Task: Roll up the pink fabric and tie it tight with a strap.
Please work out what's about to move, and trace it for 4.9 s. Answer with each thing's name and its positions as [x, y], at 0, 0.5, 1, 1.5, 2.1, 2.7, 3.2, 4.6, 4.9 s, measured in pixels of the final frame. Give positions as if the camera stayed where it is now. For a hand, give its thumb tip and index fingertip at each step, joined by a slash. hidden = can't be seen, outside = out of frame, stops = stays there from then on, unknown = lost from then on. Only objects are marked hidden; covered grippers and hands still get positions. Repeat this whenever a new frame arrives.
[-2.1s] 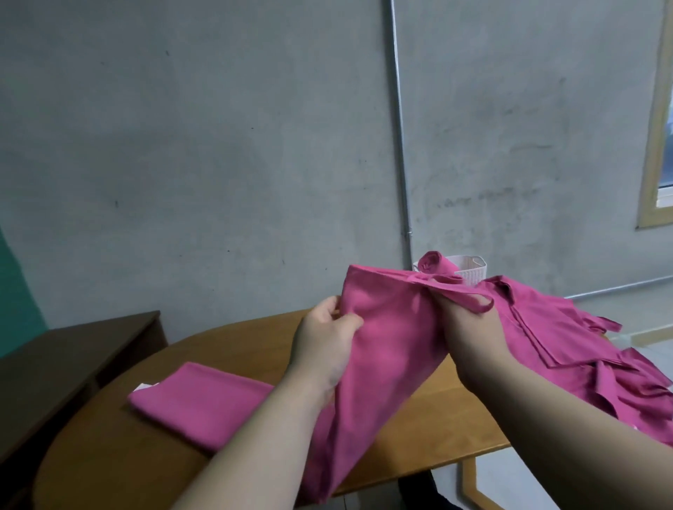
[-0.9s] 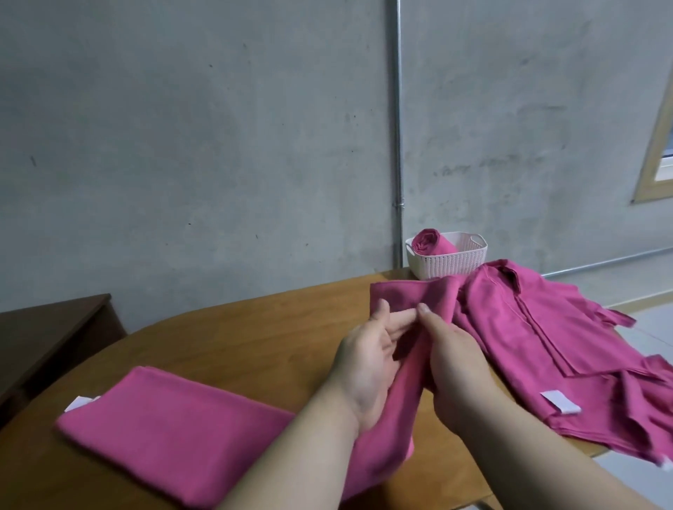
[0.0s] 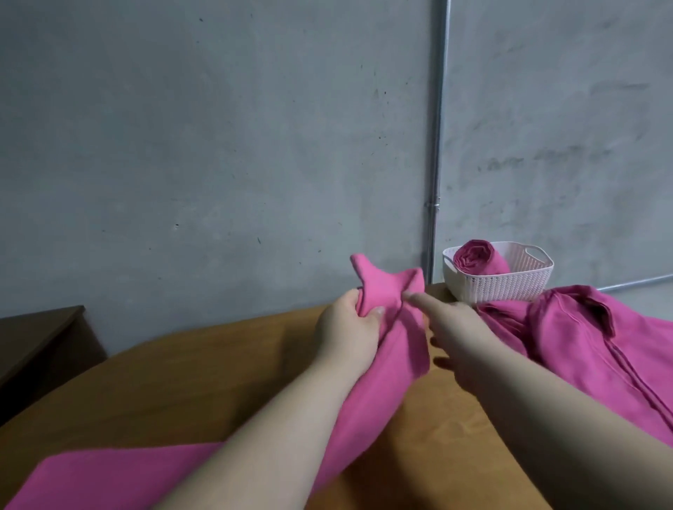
pink folded fabric with strap: [357, 421] [352, 403] [316, 384] [318, 386] [311, 385] [320, 419] [370, 412] [379, 506] outside
left hand: [380, 304]/[374, 307] [354, 296]/[353, 298] [344, 302]/[345, 310] [327, 315]/[332, 316] [308, 315]/[308, 309] [303, 377]/[296, 347] [347, 381]/[323, 336] outside outside
right hand: [400, 288]/[413, 309] [407, 330]/[397, 321] [371, 300]/[361, 298] [373, 314]/[370, 319] [356, 302]/[379, 286] [370, 350]/[370, 339] [379, 336]/[387, 311] outside outside

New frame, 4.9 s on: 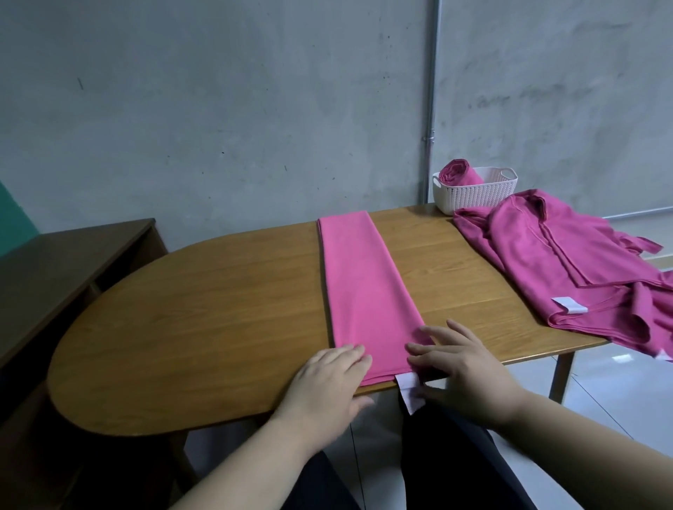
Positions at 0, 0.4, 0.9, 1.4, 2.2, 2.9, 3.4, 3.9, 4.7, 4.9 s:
pink folded fabric with strap: [368, 297] [364, 292] [361, 278] [362, 300] [362, 303] [358, 301] [357, 299] [353, 291] [355, 278] [356, 276]
left hand: [373, 404]/[372, 355] [365, 344]/[371, 333] [359, 325]/[363, 311] [350, 352]/[359, 348] [355, 382]/[356, 358] [338, 351]/[340, 356] [345, 367]/[339, 351] [333, 348]/[317, 327] [352, 315]/[343, 316] [344, 314]/[341, 321]
right hand: [412, 391]/[410, 362] [425, 337]/[422, 338] [420, 302]/[418, 290] [405, 346]/[411, 350] [437, 355]/[420, 354] [404, 336]/[412, 338] [403, 356]/[403, 339] [402, 313]/[399, 309] [414, 270]/[401, 278] [420, 262]/[407, 270]

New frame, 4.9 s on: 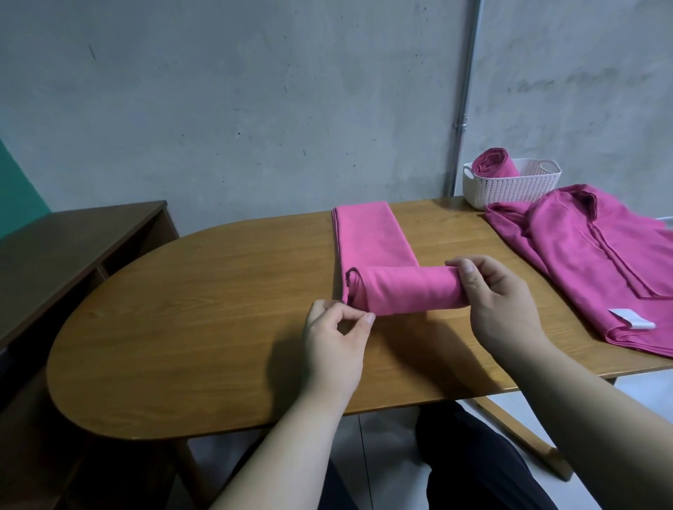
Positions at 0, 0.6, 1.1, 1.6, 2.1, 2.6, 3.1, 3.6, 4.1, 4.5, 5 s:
pink folded fabric with strap: [386, 273] [385, 271] [384, 277] [381, 288] [374, 291] [372, 300] stops
left hand: [370, 315]/[367, 324] [366, 305]/[355, 310] [350, 319]/[347, 326] [354, 334]/[345, 358] [337, 328]/[326, 366] [359, 380]/[358, 342] [357, 359]/[363, 348] [360, 374]/[362, 336] [346, 355]/[352, 326] [352, 354]/[350, 336] [350, 365]/[356, 332]
right hand: [462, 261]/[447, 269] [461, 257]/[444, 267] [459, 270]/[446, 275] [452, 307]/[440, 307] [439, 318]/[427, 318] [429, 333]/[418, 339] [421, 367]/[425, 353] [437, 344]/[443, 348] [426, 345]/[427, 334] [424, 343]/[423, 332] [431, 340]/[431, 326]

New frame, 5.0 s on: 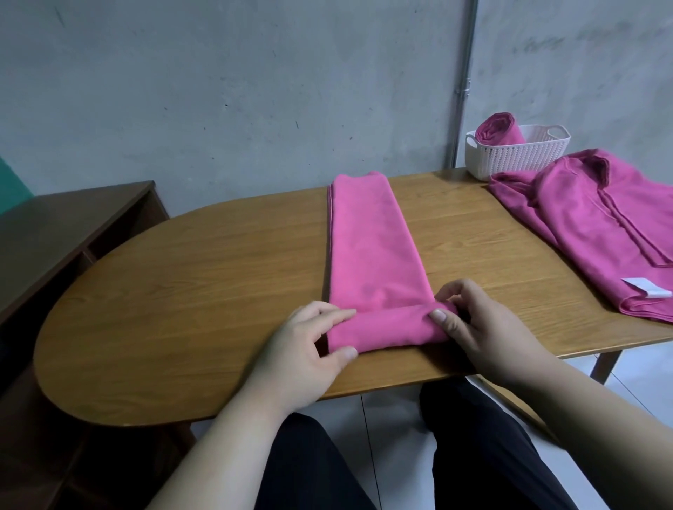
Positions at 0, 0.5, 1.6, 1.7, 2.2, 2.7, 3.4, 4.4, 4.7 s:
pink folded fabric with strap: [377, 273] [376, 272] [380, 278] [379, 277] [383, 283] [383, 282] [382, 285] [380, 292] [381, 291]
left hand: [351, 344]/[357, 309] [350, 334]/[346, 308] [364, 346]/[351, 303] [360, 342]/[350, 303] [365, 349]/[353, 301] [361, 334]/[343, 286] [357, 334]/[338, 277] [356, 328]/[342, 287] [356, 335]/[338, 281]
right hand: [436, 315]/[436, 301] [421, 326]/[427, 308] [437, 307]/[445, 324] [429, 322]/[431, 302] [442, 307]/[438, 314] [436, 328]/[436, 295] [438, 320]/[435, 300] [437, 310]/[437, 305] [432, 323]/[429, 288]

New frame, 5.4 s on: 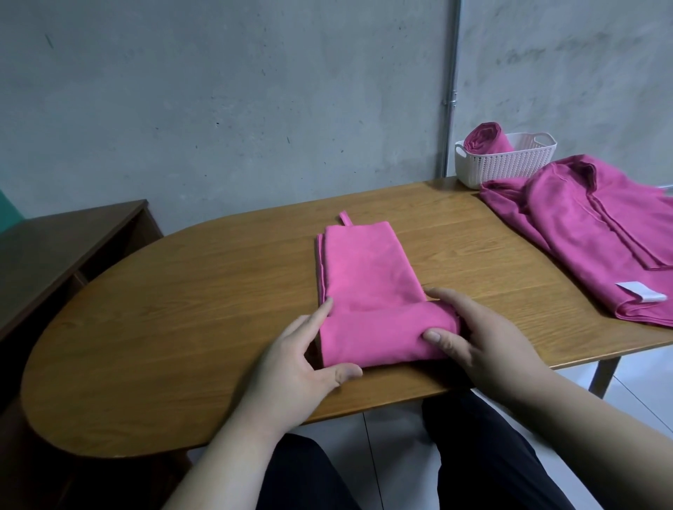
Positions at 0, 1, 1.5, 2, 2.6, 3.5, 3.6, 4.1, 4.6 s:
pink folded fabric with strap: [376, 309] [377, 311] [377, 315] [379, 317] [378, 323] [375, 324] [374, 323] [376, 332] [374, 326]
left hand: [362, 371]/[332, 294] [359, 360]/[320, 283] [358, 355]/[320, 285] [357, 365]/[322, 287] [356, 373]/[331, 305] [356, 355]/[321, 281] [356, 352]/[320, 279] [358, 357]/[329, 288] [363, 367]/[336, 292]
right hand: [429, 338]/[425, 291] [425, 345]/[436, 265] [425, 344]/[420, 287] [433, 343]/[448, 259] [426, 345]/[422, 282] [418, 333]/[417, 297] [414, 358]/[415, 287] [422, 324]/[418, 316] [416, 320]/[412, 313]

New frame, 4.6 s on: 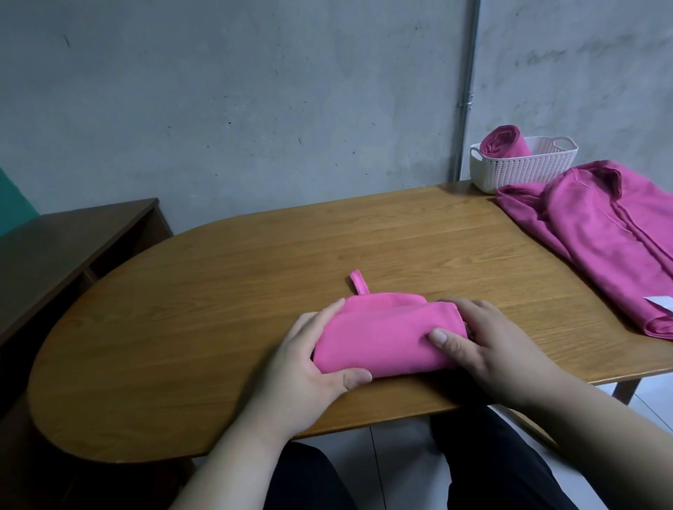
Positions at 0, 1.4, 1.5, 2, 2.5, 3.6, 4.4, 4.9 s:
pink folded fabric with strap: [387, 336] [389, 311] [388, 306] [401, 272] [359, 304] [346, 327] [349, 331] [374, 322]
left hand: [374, 379]/[348, 299] [387, 352]/[379, 265] [389, 338]/[378, 249] [399, 316]/[378, 217] [377, 329]/[350, 265] [352, 339]/[337, 276] [371, 349]/[343, 284] [371, 369]/[372, 302]
right hand: [432, 332]/[426, 324] [403, 335]/[406, 265] [406, 316]/[405, 264] [402, 232]/[417, 259] [389, 337]/[398, 328] [409, 294]/[410, 299] [419, 280]/[406, 296] [366, 272]/[391, 300]

